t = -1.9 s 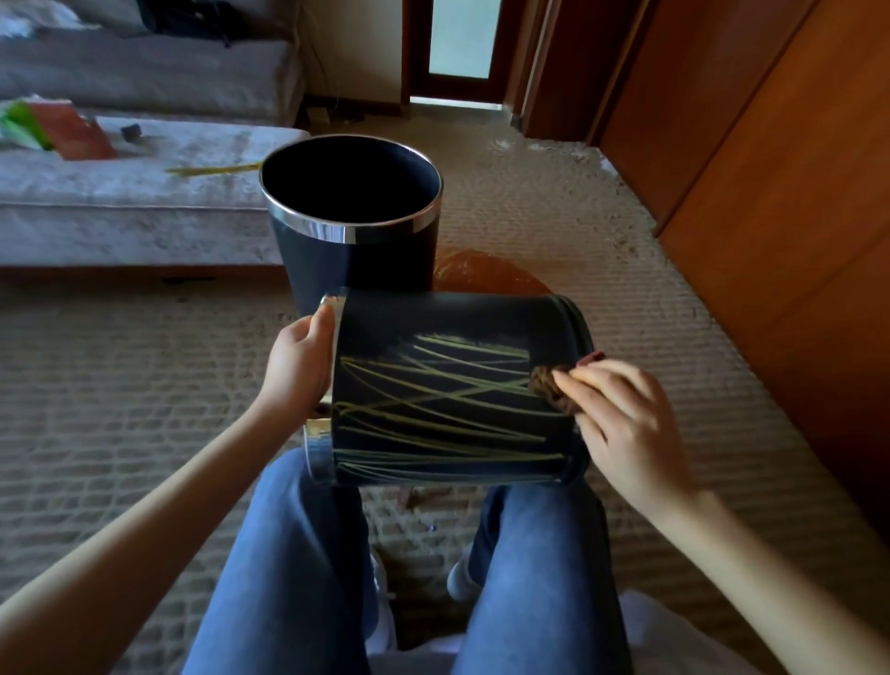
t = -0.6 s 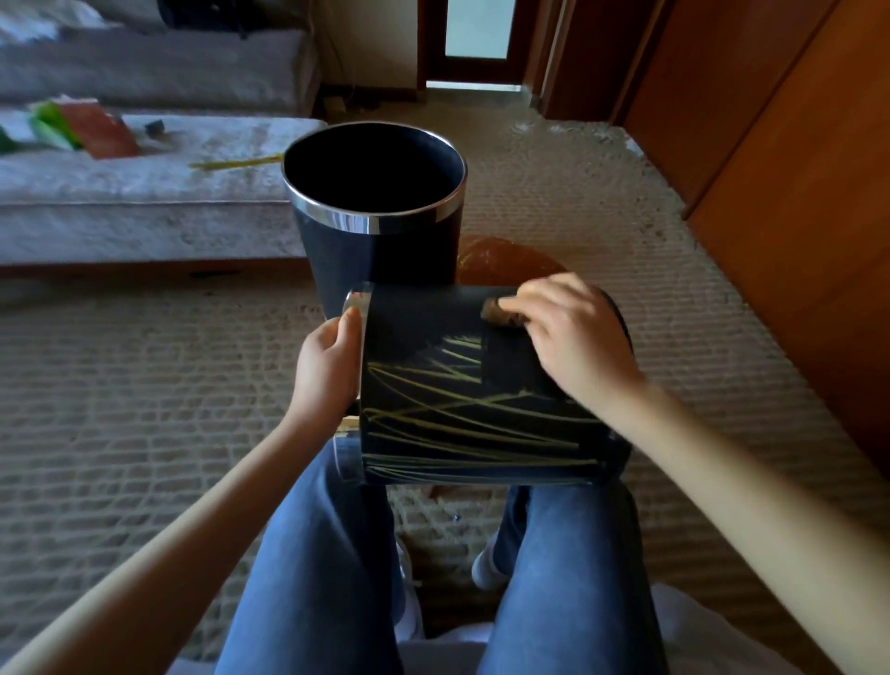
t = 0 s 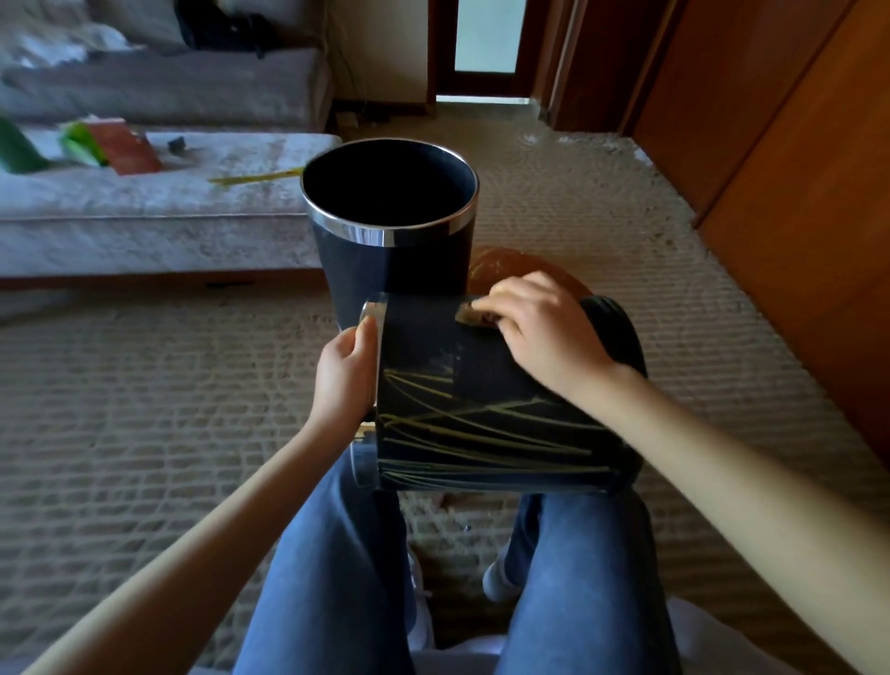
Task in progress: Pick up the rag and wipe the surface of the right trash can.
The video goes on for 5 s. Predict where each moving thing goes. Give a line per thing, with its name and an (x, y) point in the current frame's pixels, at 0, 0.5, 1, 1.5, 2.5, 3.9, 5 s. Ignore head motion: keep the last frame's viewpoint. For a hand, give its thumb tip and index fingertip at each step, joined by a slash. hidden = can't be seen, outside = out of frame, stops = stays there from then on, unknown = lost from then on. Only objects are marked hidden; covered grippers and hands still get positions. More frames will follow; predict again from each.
brown rag: (473, 315) (429, 375) (397, 396) (501, 304) (553, 425) (473, 316) (382, 397)
right hand: (512, 322)/(482, 312) (470, 369)/(436, 366) (415, 399)/(395, 406) (525, 303)/(502, 289) (571, 430)/(545, 424) (510, 321)/(482, 309) (416, 388)/(401, 392)

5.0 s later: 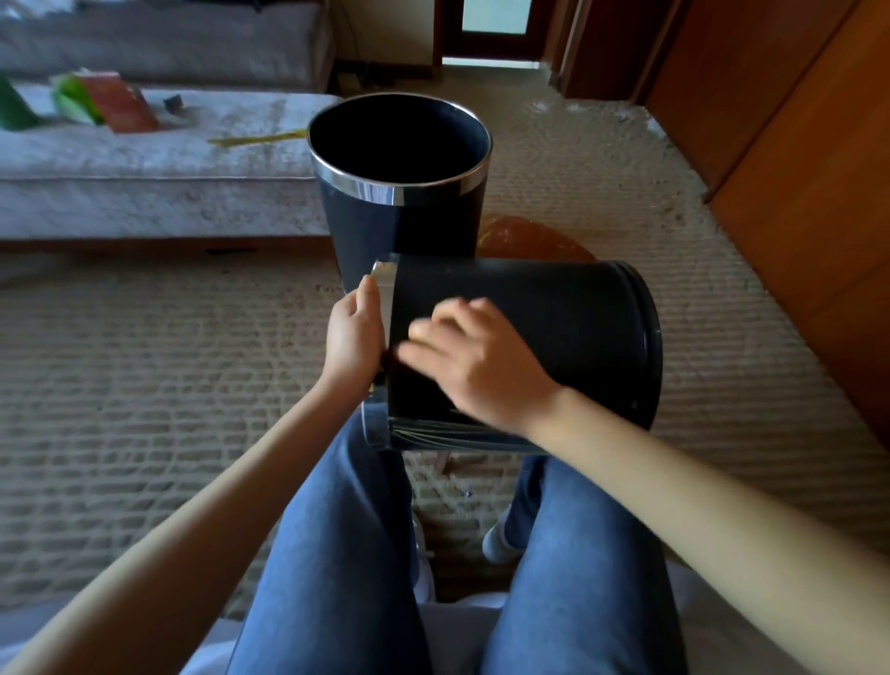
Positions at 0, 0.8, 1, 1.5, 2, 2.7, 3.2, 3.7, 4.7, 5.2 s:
black trash can with yellow scribbles: (515, 355) (507, 360) (501, 362) (504, 381) (501, 361) (500, 361) (501, 363) (505, 361) stops
brown rag: (394, 356) (623, 327) (625, 333) (645, 298) (598, 288) (578, 284) (561, 275) (518, 321) (480, 366) (446, 311)
left hand: (364, 276)/(382, 313) (372, 321)/(383, 362) (370, 379)/(384, 397) (364, 330)/(377, 366) (373, 278)/(388, 312) (370, 282)/(385, 317) (372, 287)/(386, 320) (370, 286)/(387, 320) (370, 291)/(389, 321) (371, 293)/(394, 319)
right hand: (428, 347)/(412, 352) (657, 339)/(634, 312) (658, 348)/(645, 322) (647, 302)/(636, 286) (636, 294)/(617, 277) (616, 290)/(590, 277) (593, 282)/(564, 273) (563, 316)/(535, 309) (497, 367)/(474, 361) (493, 311)/(466, 303)

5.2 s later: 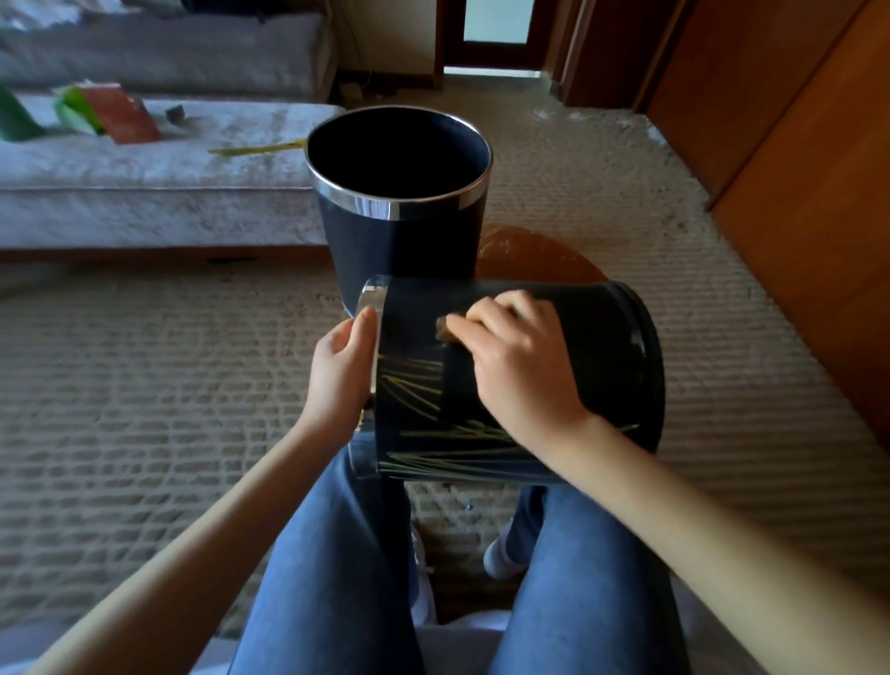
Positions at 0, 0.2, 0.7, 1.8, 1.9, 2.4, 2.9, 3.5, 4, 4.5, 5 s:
black trash can with yellow scribbles: (509, 380) (510, 379) (509, 383) (500, 379) (498, 379) (499, 381) (497, 383) (494, 370) (498, 378) (508, 378) (509, 384)
brown rag: (445, 328) (438, 399) (384, 383) (642, 350) (662, 355) (659, 332) (672, 295) (588, 357) (560, 320) (528, 276) (499, 282)
left hand: (368, 310)/(391, 336) (369, 306)/(387, 339) (359, 300)/(379, 338) (365, 342)/(373, 381) (359, 363)/(370, 400) (361, 352)/(373, 397) (364, 287)/(393, 319) (366, 271)/(384, 314) (359, 285)/(383, 320) (360, 288)/(379, 330) (363, 302)/(377, 346)
right hand: (493, 329)/(465, 321) (448, 408)/(427, 409) (424, 380)/(402, 381) (676, 370)/(652, 340) (689, 370)/(676, 337) (651, 341)/(651, 321) (662, 282)/(658, 270) (615, 359)/(592, 340) (589, 321)/(569, 305) (546, 269)/(522, 273) (523, 276)/(499, 277)

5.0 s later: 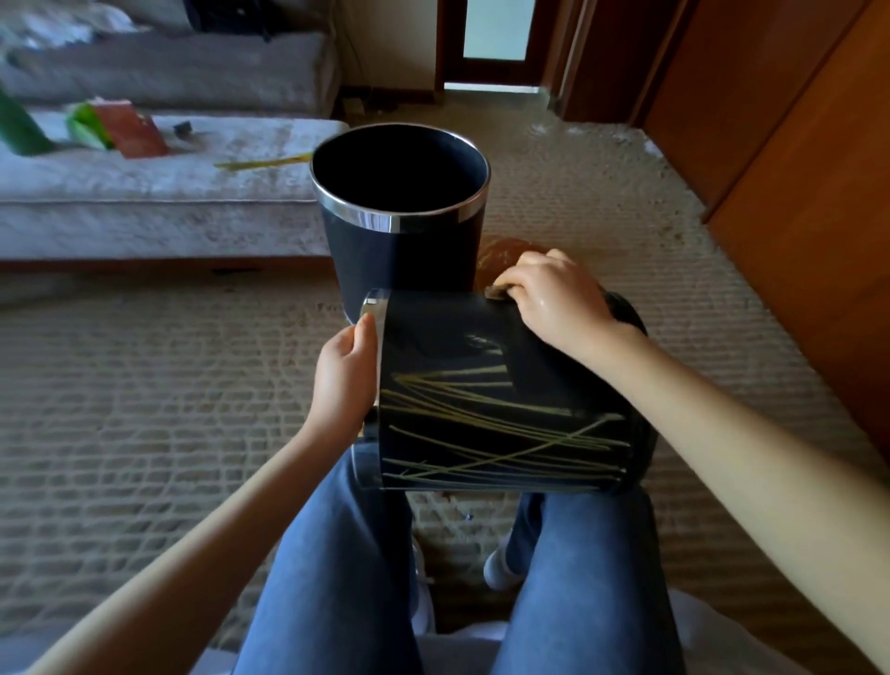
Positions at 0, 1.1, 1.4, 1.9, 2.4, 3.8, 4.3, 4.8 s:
brown rag: (496, 292) (441, 344) (424, 315) (397, 293) (379, 322) (630, 325) (654, 335) (680, 266)
left hand: (365, 312)/(378, 355) (367, 315)/(392, 338) (371, 305)/(393, 329) (364, 317)/(396, 342) (362, 320)/(396, 335) (356, 360)/(364, 405) (352, 307)/(370, 352) (355, 304)/(377, 350)
right hand: (520, 287)/(497, 288) (473, 342)/(450, 346) (460, 310)/(436, 315) (426, 283)/(407, 288) (406, 313)/(388, 324) (619, 326)/(628, 315) (638, 312)/(644, 271) (667, 251)/(697, 251)

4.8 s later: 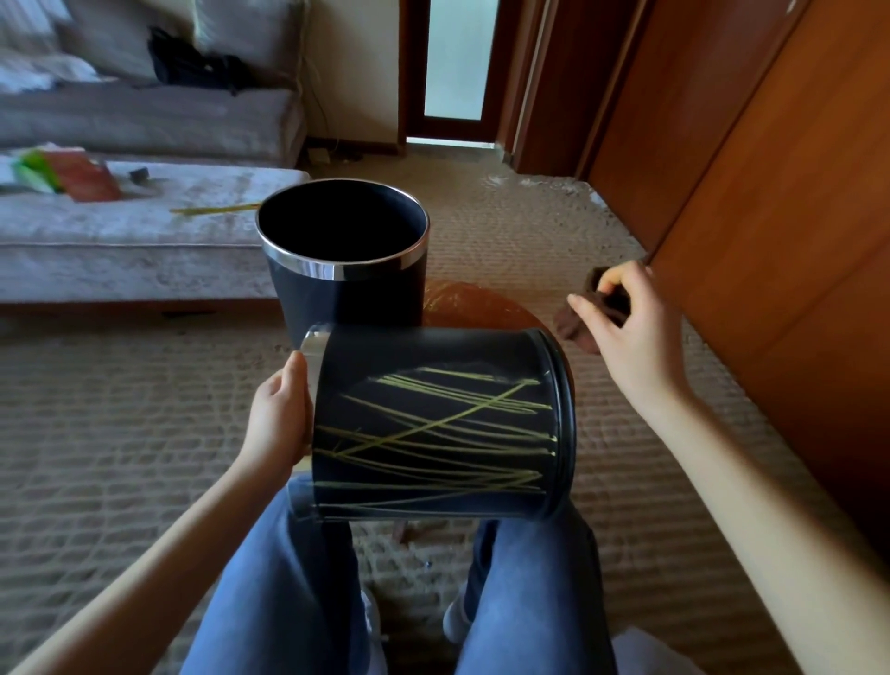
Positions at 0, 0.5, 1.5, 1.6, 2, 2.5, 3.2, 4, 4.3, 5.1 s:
brown rag: (590, 312) (492, 325) (509, 363) (517, 402) (494, 323) (477, 331) (438, 330) (323, 513) (360, 342) (540, 388)
left hand: (294, 349)/(316, 394) (292, 353)/(318, 392) (311, 329)/(337, 347) (312, 326)/(338, 350) (310, 337)/(334, 369) (308, 345)/(337, 369) (304, 347)/(334, 376) (311, 337)/(339, 363) (305, 351)/(339, 358) (302, 361)/(313, 402)
right hand: (577, 299)/(603, 299) (477, 341)/(480, 291) (543, 381)/(507, 339) (560, 411)/(519, 371) (517, 332)/(498, 318) (493, 340)/(477, 324) (458, 335)/(444, 319) (353, 477)/(340, 485) (397, 357)/(374, 338) (538, 402)/(550, 373)

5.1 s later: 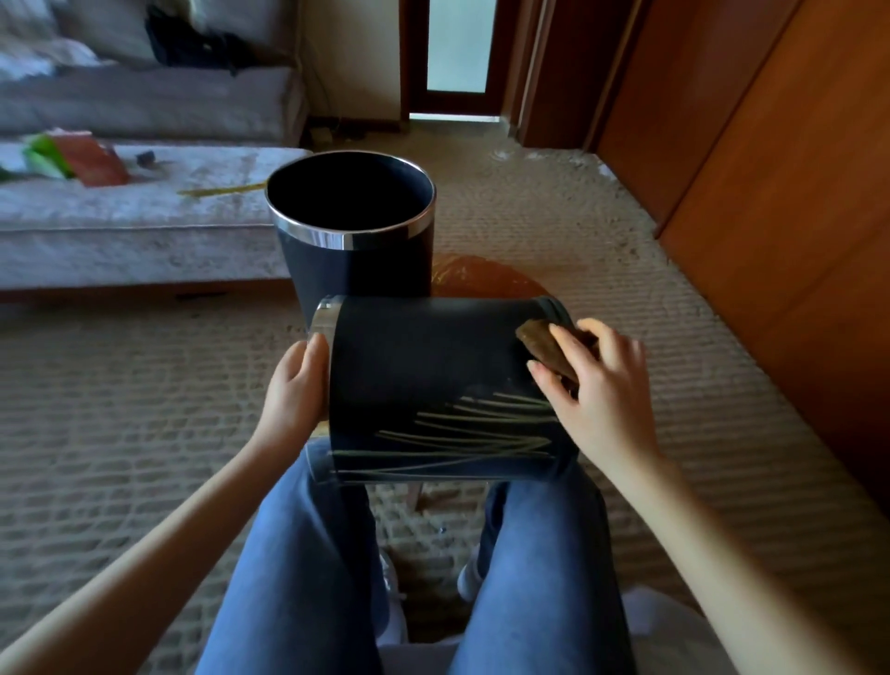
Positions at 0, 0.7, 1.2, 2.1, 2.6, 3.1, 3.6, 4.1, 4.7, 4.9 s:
brown rag: (548, 348) (554, 341) (536, 309) (512, 354) (480, 326) (457, 295) (433, 296) (412, 321) (372, 316) (366, 323)
left hand: (317, 327)/(328, 367) (321, 342)/(327, 391) (321, 314)/(342, 345) (326, 303)/(348, 340) (328, 300)/(350, 335) (324, 298)/(344, 342) (327, 306)/(356, 341) (323, 320)/(351, 349) stops
right hand: (546, 361)/(558, 334) (553, 350)/(577, 303) (541, 317)/(538, 303) (536, 371)/(512, 347) (507, 338)/(483, 325) (476, 296)/(453, 294) (449, 296)/(428, 297) (437, 329)/(415, 325) (398, 321)/(377, 318) (396, 329)/(371, 324)

